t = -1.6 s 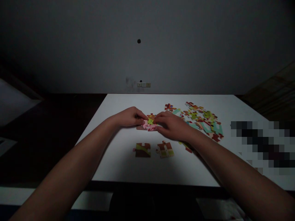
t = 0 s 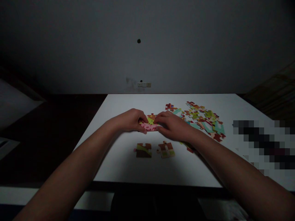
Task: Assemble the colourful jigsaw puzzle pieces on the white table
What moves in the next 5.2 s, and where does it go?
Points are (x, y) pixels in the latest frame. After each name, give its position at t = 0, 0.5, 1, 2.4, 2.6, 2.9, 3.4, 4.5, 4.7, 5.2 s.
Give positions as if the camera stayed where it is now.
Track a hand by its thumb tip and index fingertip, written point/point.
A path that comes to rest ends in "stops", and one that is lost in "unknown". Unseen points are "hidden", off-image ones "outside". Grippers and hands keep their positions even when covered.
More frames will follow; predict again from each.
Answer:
joined pink, green and brown puzzle section: (149, 124) (150, 124) (147, 124) (142, 120) (143, 121) (143, 120) (143, 121) (142, 121) (139, 121) (132, 123)
brown puzzle piece with green stripe: (144, 150) (144, 150) (144, 150) (157, 124) (159, 122) (156, 122) (155, 125) (155, 124) (151, 126) (147, 128)
left hand: (147, 134)/(147, 126) (148, 132)/(145, 130) (146, 127)/(149, 123) (143, 123)/(144, 114) (143, 123)/(144, 114) (143, 123)/(143, 114) (143, 123)/(143, 114) (142, 124)/(142, 115) (139, 123)/(138, 115) (130, 125)/(131, 116)
right hand: (157, 126)/(152, 126) (157, 126)/(153, 126) (157, 126)/(153, 125) (157, 124)/(154, 124) (160, 120)/(156, 119) (157, 121)/(153, 120) (155, 125)/(153, 126) (154, 128)/(149, 128) (154, 135)/(148, 131) (168, 154)/(163, 149)

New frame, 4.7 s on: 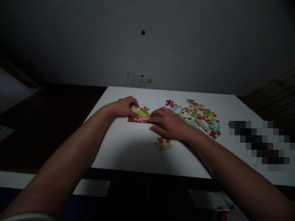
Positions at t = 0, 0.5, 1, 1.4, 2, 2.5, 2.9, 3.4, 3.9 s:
joined pink, green and brown puzzle section: (139, 115) (131, 116) (132, 116) (132, 117) (132, 117) (132, 116) (132, 117) (131, 121) (131, 121)
brown and green puzzle piece with cream stripe: (164, 144) (162, 144) (157, 121) (157, 121) (158, 123) (158, 121) (158, 121) (158, 123) (157, 123)
left hand: (138, 117)/(138, 109) (130, 118)/(131, 109) (130, 118)/(131, 109) (130, 118)/(132, 109) (130, 118)/(131, 109) (130, 118)/(131, 109) (131, 118)/(131, 109) (143, 116)/(141, 110) (144, 120)/(143, 110)
right hand: (153, 129)/(148, 125) (165, 147)/(161, 142) (155, 118)/(153, 120) (155, 123)/(152, 122) (156, 124)/(152, 122) (156, 124)/(154, 119) stops

